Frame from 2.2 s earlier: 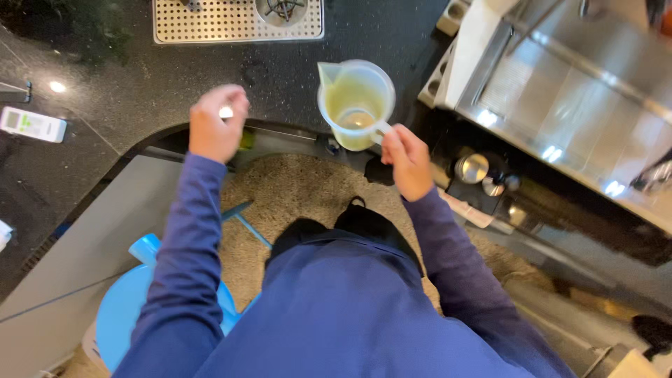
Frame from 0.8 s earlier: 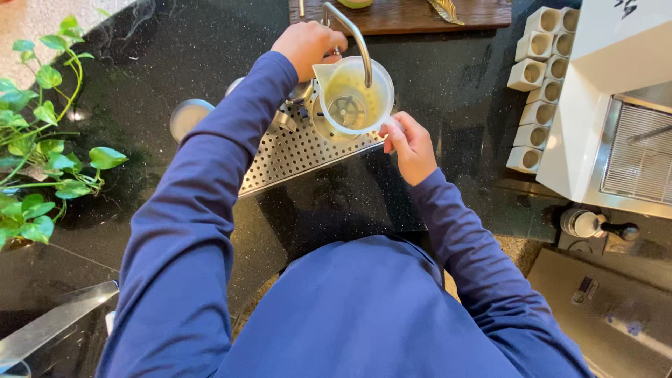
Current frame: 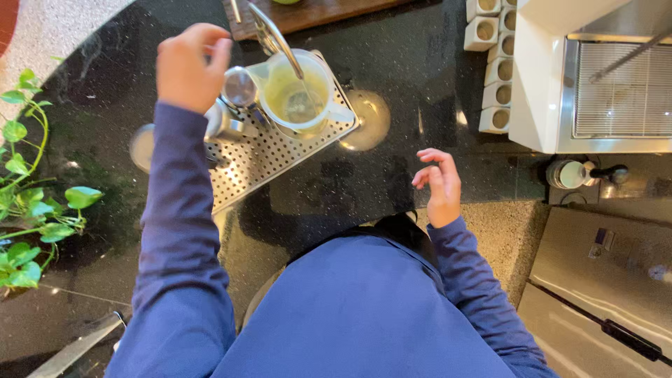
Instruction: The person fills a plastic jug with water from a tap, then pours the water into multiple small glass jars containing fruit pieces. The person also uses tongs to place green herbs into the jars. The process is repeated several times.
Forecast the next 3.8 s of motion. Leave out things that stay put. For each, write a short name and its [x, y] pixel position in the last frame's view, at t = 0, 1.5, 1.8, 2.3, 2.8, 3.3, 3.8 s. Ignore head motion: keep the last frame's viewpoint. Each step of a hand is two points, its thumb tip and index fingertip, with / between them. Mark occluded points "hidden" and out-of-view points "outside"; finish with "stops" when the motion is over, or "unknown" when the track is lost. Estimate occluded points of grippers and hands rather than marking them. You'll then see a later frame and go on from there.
clear plastic measuring jug: [297, 94] [318, 56] [326, 31] outside hidden hidden hidden
left hand: [223, 43]/[225, 35] [317, 96]/[289, 46] [321, 82]/[296, 22] [379, 160]/[378, 126] [567, 342]/[574, 337] outside outside
right hand: [434, 166]/[425, 160] [343, 147]/[357, 91] [378, 147]/[388, 104] [452, 199]/[449, 185] [533, 309]/[538, 307] outside outside

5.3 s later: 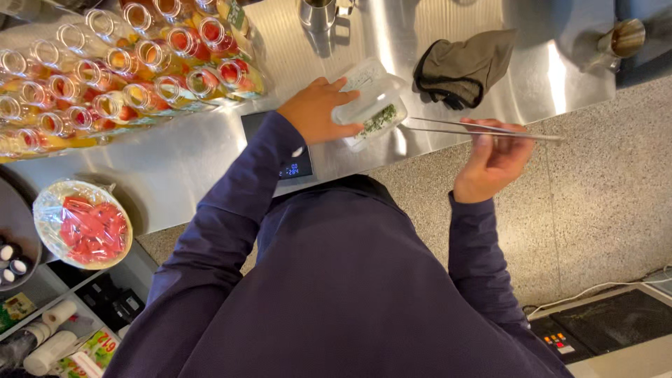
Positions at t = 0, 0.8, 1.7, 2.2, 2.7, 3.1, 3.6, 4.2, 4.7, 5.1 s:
long metal tweezer tongs: [481, 128] [395, 129] [391, 120] [425, 119] [424, 104] [432, 117] [396, 66] [288, 27] [272, 47] [528, 107]
translucent herb container lid: [368, 91] [358, 89] [359, 88] [355, 88] [358, 89] [359, 92] [366, 104] [385, 90] [385, 90] [376, 93]
left hand: [356, 136]/[355, 95] [352, 123]/[353, 96] [354, 123]/[354, 93] [354, 124]/[353, 94] [354, 123]/[352, 94] [352, 123]/[353, 94] [369, 146]/[361, 96] [373, 141]/[369, 102] [377, 144]/[371, 111] [368, 126]/[366, 102]
right hand: [480, 136]/[497, 129] [392, 134]/[395, 126] [384, 125]/[387, 116] [421, 122]/[429, 114] [414, 108]/[422, 101] [444, 120]/[449, 114] [418, 76]/[425, 59] [291, 29]/[296, 14] [274, 51]/[275, 31] [540, 116]/[574, 112]

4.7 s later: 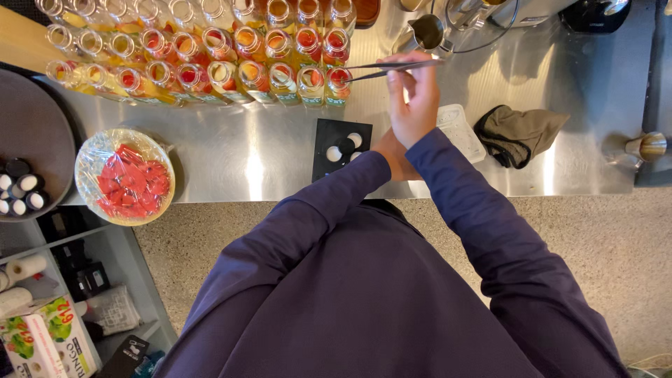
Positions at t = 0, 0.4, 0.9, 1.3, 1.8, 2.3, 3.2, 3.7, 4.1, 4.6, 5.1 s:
long metal tweezer tongs: [394, 68] [604, 172] [489, 174] [479, 165] [492, 173] [492, 174] [488, 157] [485, 153] [479, 153] [513, 185] [415, 99]
translucent herb container lid: [458, 133] [448, 132] [450, 132] [447, 131] [448, 131] [450, 132] [448, 132] [450, 132] [448, 132] [449, 134] [449, 148]
left hand: [432, 176]/[433, 146] [432, 157]/[431, 138] [434, 154]/[434, 134] [432, 155]/[432, 133] [432, 155]/[432, 133] [432, 155]/[432, 133] [431, 157]/[432, 134] [432, 157]/[433, 133] [431, 156]/[432, 132] [432, 157]/[432, 135] [407, 198]/[411, 153]
right hand: [392, 72]/[403, 57] [614, 181]/[645, 185] [488, 179]/[496, 174] [475, 167]/[482, 162] [487, 172]/[497, 170] [491, 178]/[498, 173] [486, 156]/[495, 154] [477, 152]/[487, 148] [472, 152]/[480, 149] [529, 188]/[535, 187] [426, 106]/[436, 99]

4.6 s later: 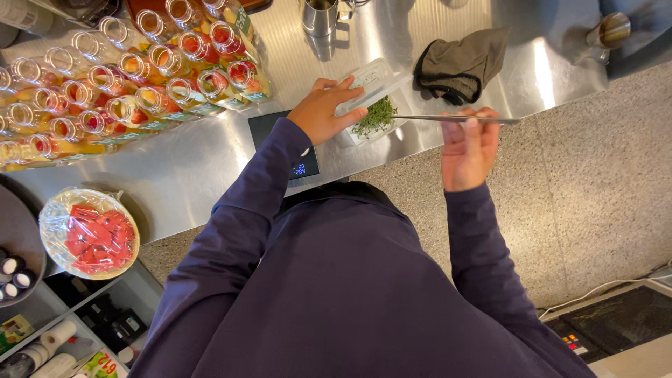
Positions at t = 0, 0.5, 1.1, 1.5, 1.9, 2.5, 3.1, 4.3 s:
long metal tweezer tongs: [455, 119] [302, 63] [276, 80] [248, 87] [235, 75] [427, 112] [347, 83] hidden
translucent herb container lid: [371, 86] [373, 101] [373, 101] [373, 101] [373, 101] [373, 101] [373, 101] hidden
left hand: [363, 117]/[361, 92] [354, 167]/[340, 119] [263, 212]/[259, 181] [251, 210]/[255, 181] [249, 211]/[256, 193] [338, 186]/[346, 150] [329, 209]/[325, 187] outside
right hand: [471, 117]/[478, 113] [316, 67]/[324, 56] [281, 83]/[291, 75] [246, 90]/[246, 82] [237, 82]/[234, 73] [416, 110]/[409, 96] [356, 85]/[353, 74] outside

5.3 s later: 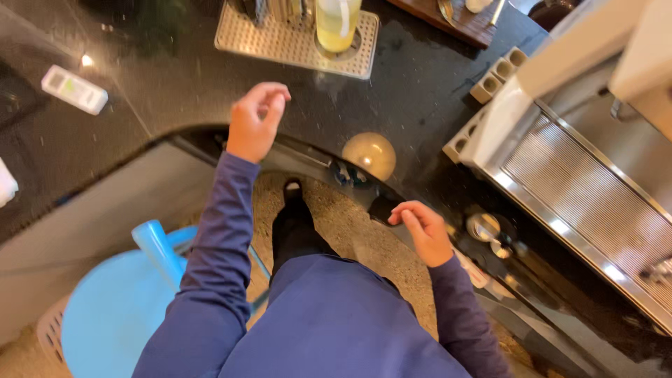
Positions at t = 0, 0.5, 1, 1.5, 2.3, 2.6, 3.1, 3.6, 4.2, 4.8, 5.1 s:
clear plastic measuring jug: [337, 21] [337, 21] [304, 114] [308, 114] [296, 109] [296, 109] [314, 121] [325, 124] [345, 103] [342, 100] [384, 112]
left hand: [280, 99]/[285, 96] [263, 63]/[262, 58] [295, 90]/[290, 88] [285, 96]/[281, 95] [268, 91]/[265, 88] [269, 93]/[266, 90] [282, 99]/[281, 96] [295, 99]/[287, 97] [312, 76]/[302, 73] [294, 24]/[286, 33] [333, 99]/[336, 65]
right hand: [405, 213]/[396, 214] [372, 134]/[363, 133] [333, 130]/[334, 154] [340, 123]/[347, 143] [329, 114]/[333, 134] [329, 114]/[338, 134] [343, 123]/[344, 146] [351, 131]/[344, 148] [372, 107]/[362, 127] [369, 109]/[358, 125] [411, 125]/[408, 148]

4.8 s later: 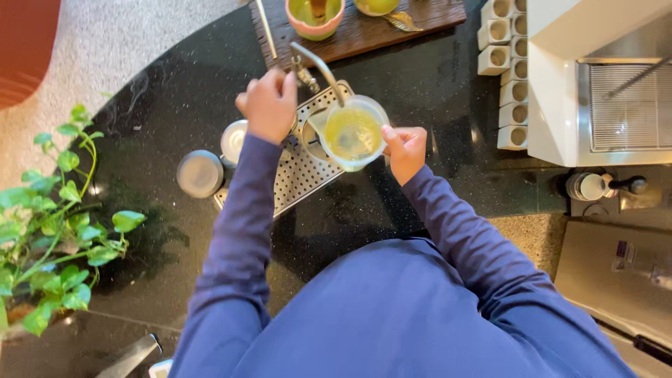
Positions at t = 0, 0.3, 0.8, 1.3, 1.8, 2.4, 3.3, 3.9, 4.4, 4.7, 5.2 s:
clear plastic measuring jug: [353, 133] [390, 137] [541, 202] outside outside outside outside outside outside outside outside
left hand: [292, 79]/[289, 88] [338, 139]/[332, 106] [538, 229]/[588, 178] outside outside outside outside outside outside outside outside
right hand: [387, 130]/[381, 149] [432, 136]/[438, 159] [581, 232]/[559, 246] outside outside outside outside outside outside outside outside

